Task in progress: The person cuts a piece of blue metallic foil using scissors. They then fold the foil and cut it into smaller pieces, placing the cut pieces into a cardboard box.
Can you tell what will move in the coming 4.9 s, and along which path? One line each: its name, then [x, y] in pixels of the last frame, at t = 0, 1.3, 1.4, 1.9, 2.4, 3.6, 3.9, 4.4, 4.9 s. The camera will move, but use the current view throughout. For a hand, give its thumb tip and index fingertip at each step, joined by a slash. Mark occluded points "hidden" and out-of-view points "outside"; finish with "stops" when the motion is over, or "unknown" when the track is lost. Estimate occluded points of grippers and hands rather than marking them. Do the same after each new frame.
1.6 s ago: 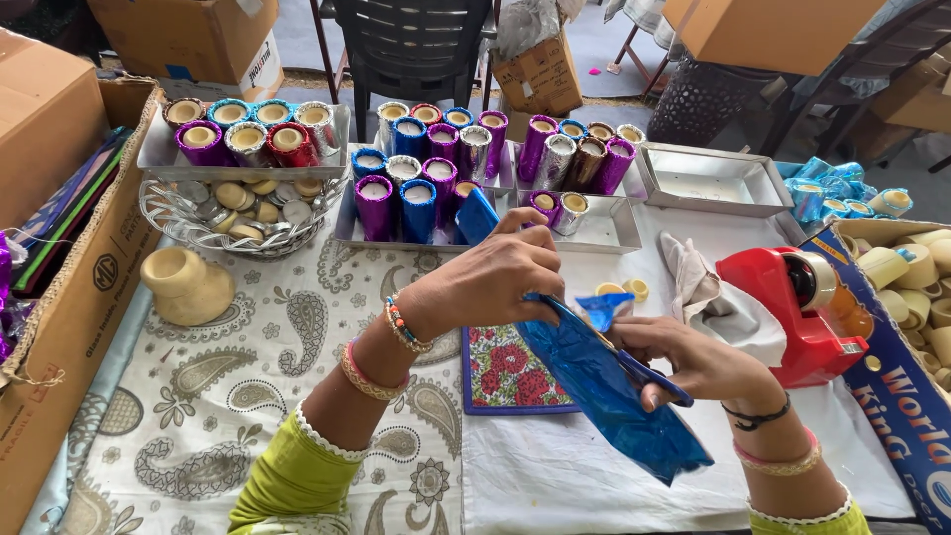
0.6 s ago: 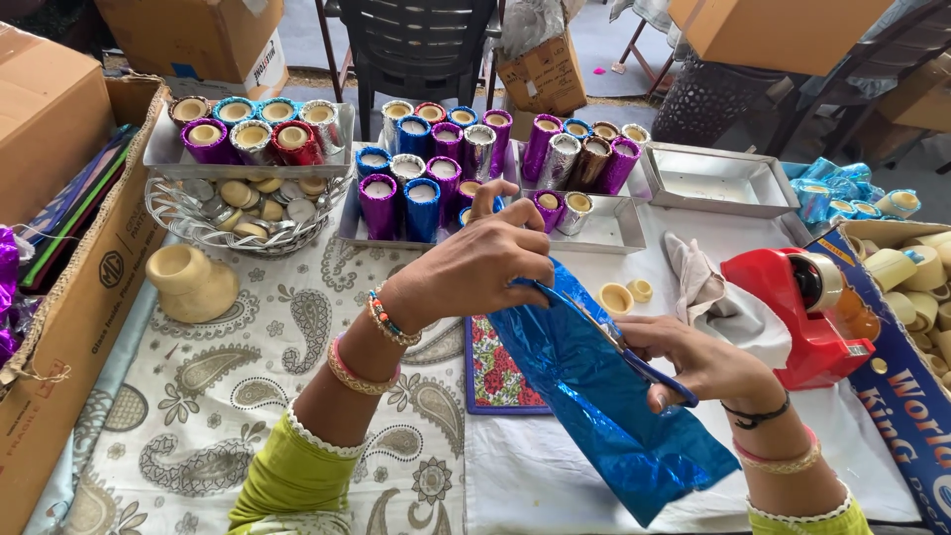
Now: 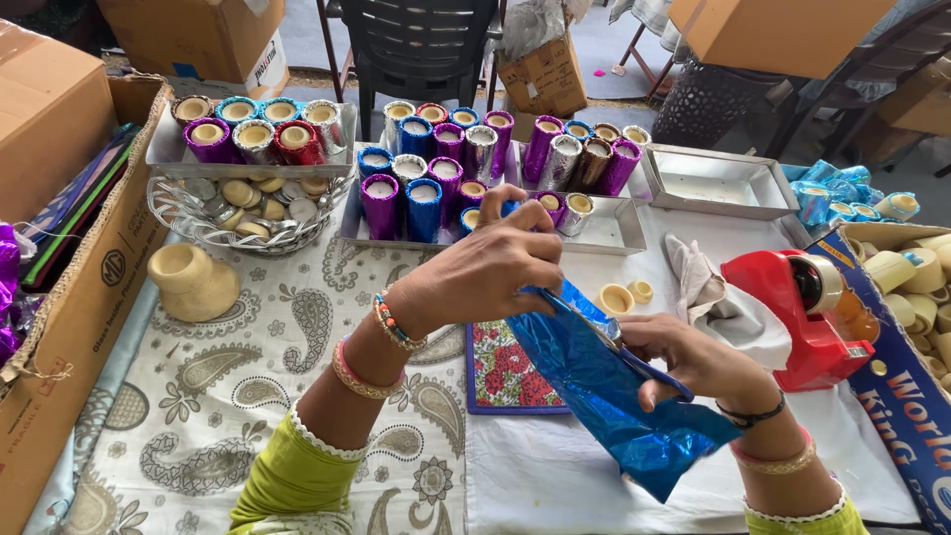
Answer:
blue metallic foil sheet: [602, 379] [562, 291] [565, 296] [569, 307] [582, 332] [585, 355] stops
left hand: [551, 322]/[544, 300] [522, 297]/[555, 225] [525, 309]/[561, 268] [518, 295]/[518, 267] [520, 285]/[528, 265] [552, 309]/[561, 246] [554, 311]/[568, 246] [556, 308]/[573, 243] [557, 309]/[562, 270]
right hand: [650, 414]/[633, 362] [653, 424]/[621, 375] [651, 426]/[620, 378] [647, 427]/[611, 372] [645, 428]/[607, 365] [635, 422]/[608, 351] [635, 417]/[594, 339] [638, 412]/[593, 350] [633, 409]/[594, 341]

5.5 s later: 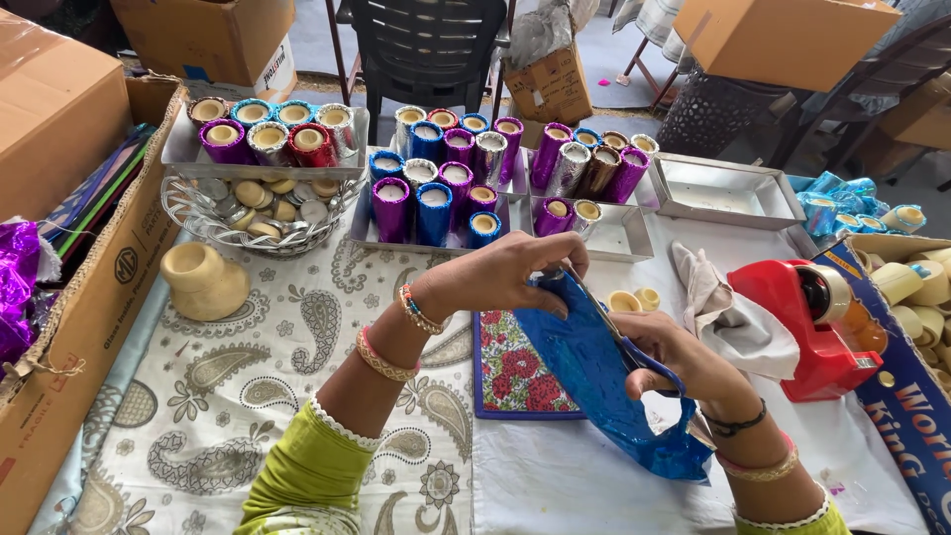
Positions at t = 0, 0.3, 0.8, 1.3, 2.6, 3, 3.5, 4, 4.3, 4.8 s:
blue metallic foil sheet: [597, 372] [605, 378] [611, 376] [635, 356] [576, 276] [515, 257] [516, 312] [512, 293] [503, 288] [502, 282]
blue-handled scissors: [627, 346] [627, 344] [633, 345] [712, 326] hidden hidden [689, 398] stops
small blue foil scrap: hidden hidden hidden hidden hidden [436, 185] [348, 248] [267, 363] [54, 417] hidden
left hand: [568, 317]/[579, 271] [573, 321]/[588, 273] [582, 331]/[601, 273] [557, 309]/[569, 289] [540, 251]/[531, 227] [429, 149]/[445, 164] [372, 284]/[370, 264] [270, 391]/[285, 365] [99, 425]/[90, 420] outside
right hand: [641, 396]/[584, 333] [640, 391]/[585, 330] [639, 397]/[591, 339] [678, 354]/[705, 307] [592, 274]/[599, 255] [584, 306]/[590, 311] [497, 346]/[508, 344] [498, 331]/[506, 328] [492, 329]/[500, 323] [495, 325]/[502, 321]

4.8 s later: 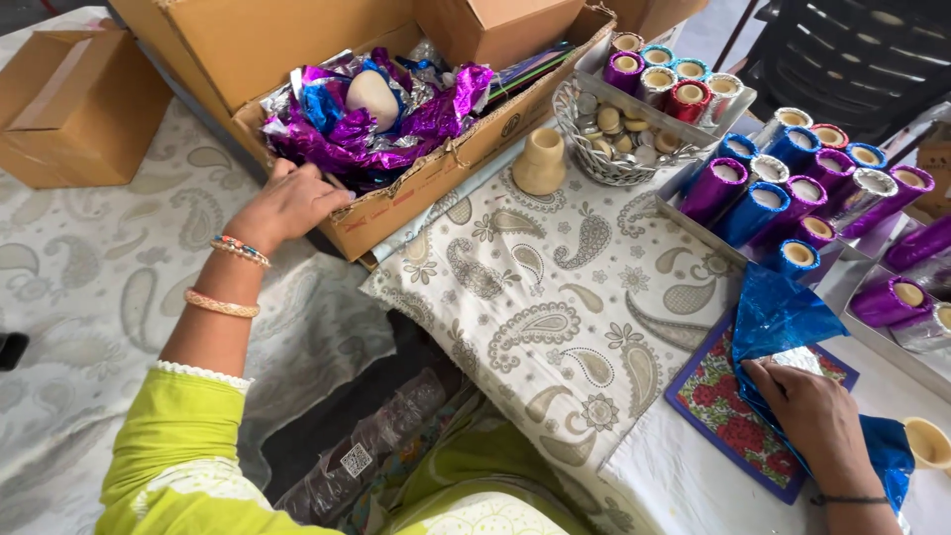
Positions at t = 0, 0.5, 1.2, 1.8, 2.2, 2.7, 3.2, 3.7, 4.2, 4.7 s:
blue metallic foil sheet: [792, 339] [789, 349] [810, 400] [812, 342] [818, 269] [827, 262] [776, 312] [790, 289] [868, 297] [949, 305]
small beige cylindrical cup: [926, 443] [926, 443] [926, 443] [926, 443] [944, 486] [934, 468] outside stops
left hand: [341, 202]/[338, 210] [355, 191]/[334, 202] [594, 273]/[619, 229] [795, 280]/[802, 272] [813, 261]/[835, 239] [810, 247]/[890, 230] [779, 288]/[842, 281] [741, 276]/[786, 254] [860, 279]/[904, 262] [851, 274]/[899, 253]
right hand: [749, 369]/[755, 373] [767, 360]/[770, 370] [810, 376]/[818, 376] [933, 425]/[924, 403] [947, 459]/[941, 440] [869, 492]/[889, 443] [923, 433]/outside [824, 360]/[841, 338] [870, 364]/[921, 329] outside

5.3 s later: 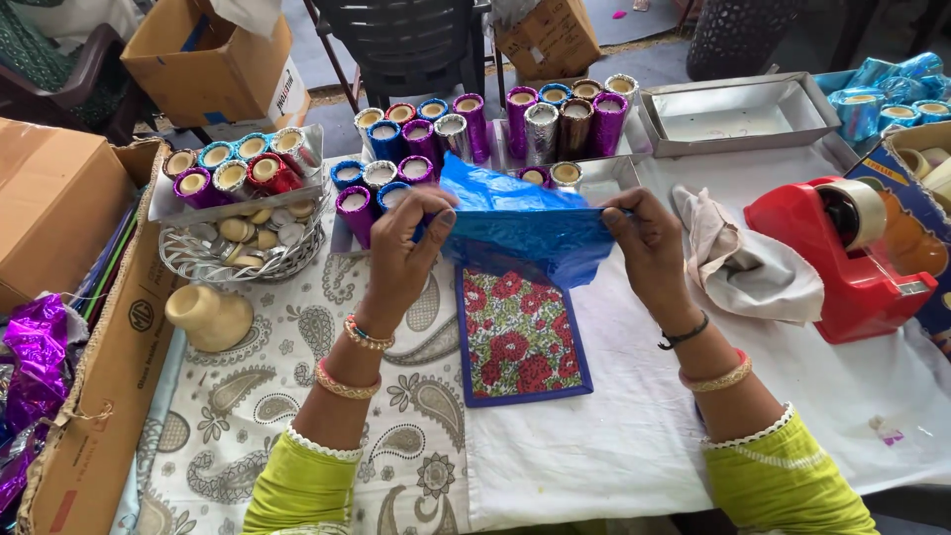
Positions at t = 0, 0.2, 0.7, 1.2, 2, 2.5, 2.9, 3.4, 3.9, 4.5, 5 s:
blue metallic foil sheet: [523, 230] [531, 253] [546, 264] [532, 264] [527, 289] [506, 262] [485, 201] [498, 241] [514, 243] [512, 267] [517, 269]
blue-handled scissors: [698, 367] [698, 367] [698, 367] [698, 367] [698, 367] [709, 379] [706, 381] [711, 347] [632, 345] [635, 345] [625, 342]
left hand: [455, 214]/[447, 213] [457, 208]/[456, 205] [487, 259]/[469, 191] [477, 257]/[473, 201] [500, 242]/[495, 236] [476, 227]/[478, 218] [463, 227]/[475, 214] [487, 232]/[487, 226] [493, 247]/[501, 242] [495, 250]/[504, 244] [503, 254]/[511, 247]
right hand: [600, 214]/[602, 210] [605, 207]/[604, 208] [606, 210]/[603, 205] [572, 242]/[589, 194] [620, 244]/[620, 216] [736, 400]/[730, 372] [722, 419]/[715, 367] [713, 387]/[693, 338] [667, 379]/[624, 331] [670, 379]/[628, 335] [655, 374]/[619, 336]

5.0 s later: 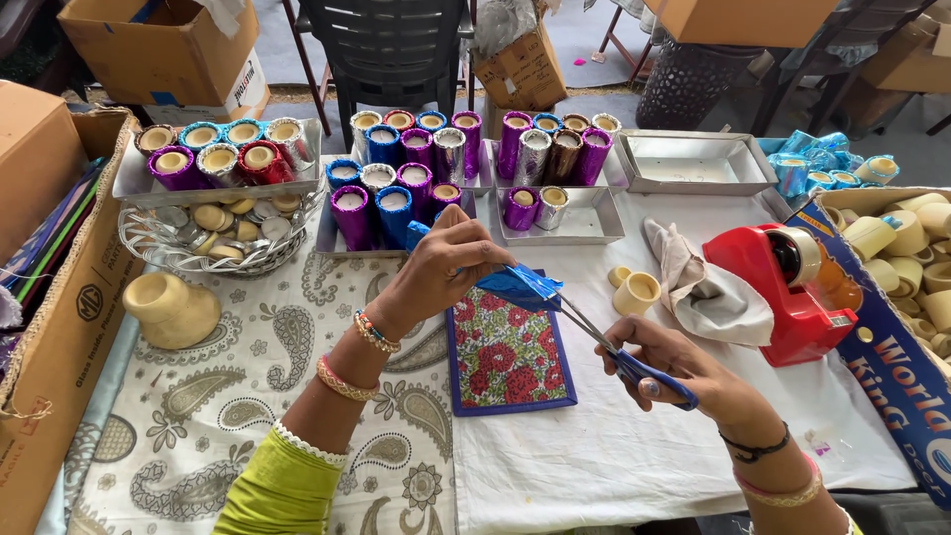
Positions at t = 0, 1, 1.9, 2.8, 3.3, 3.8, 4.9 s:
blue metallic foil sheet: [516, 284] [511, 312] [497, 304] [500, 285] [500, 286] [496, 277] [495, 278]
blue-handled scissors: [621, 357] [604, 341] [566, 284] [552, 288] [550, 288] [555, 286] [543, 288]
left hand: [502, 269]/[513, 262] [518, 293]/[524, 284] [495, 285]/[486, 265] [478, 286]/[465, 266] [479, 289]/[467, 268] [471, 280]/[463, 258] [477, 286]/[475, 266]
right hand: [645, 387]/[603, 353] [623, 377]/[593, 332] [600, 317]/[562, 294] [579, 325]/[541, 304] [574, 323]/[540, 299] [581, 326]/[543, 303] [566, 332]/[543, 294]

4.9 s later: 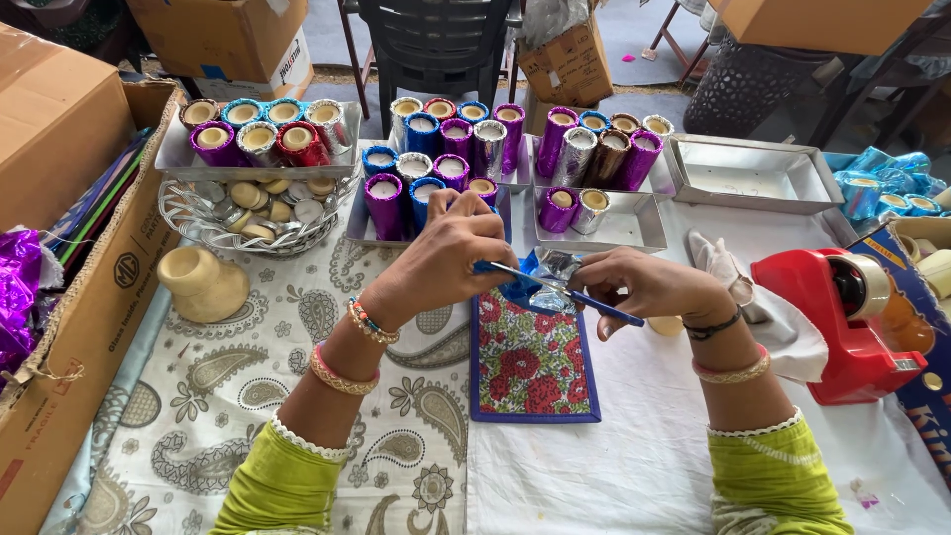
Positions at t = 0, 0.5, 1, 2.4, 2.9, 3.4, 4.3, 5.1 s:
blue metallic foil sheet: [529, 282] [521, 277] [521, 286] [524, 286] [524, 278] [528, 249] [521, 271] [525, 330]
blue-handled scissors: [580, 297] [585, 292] [577, 296] [577, 289] [583, 293] [660, 279] [690, 380] hidden
left hand: [510, 288]/[510, 268] [498, 269]/[504, 181] [505, 272]/[515, 183] [517, 293]/[539, 194] [524, 298]/[539, 194] [499, 245]/[489, 161] [496, 232]/[496, 193] [474, 276]/[477, 259]
right hand: [598, 344]/[576, 302] [609, 333]/[576, 309] [593, 339]/[565, 307] [581, 328]/[569, 307] [595, 344]/[578, 311] [661, 329]/[645, 274] [645, 322]/[644, 280] [569, 292]/[572, 266]

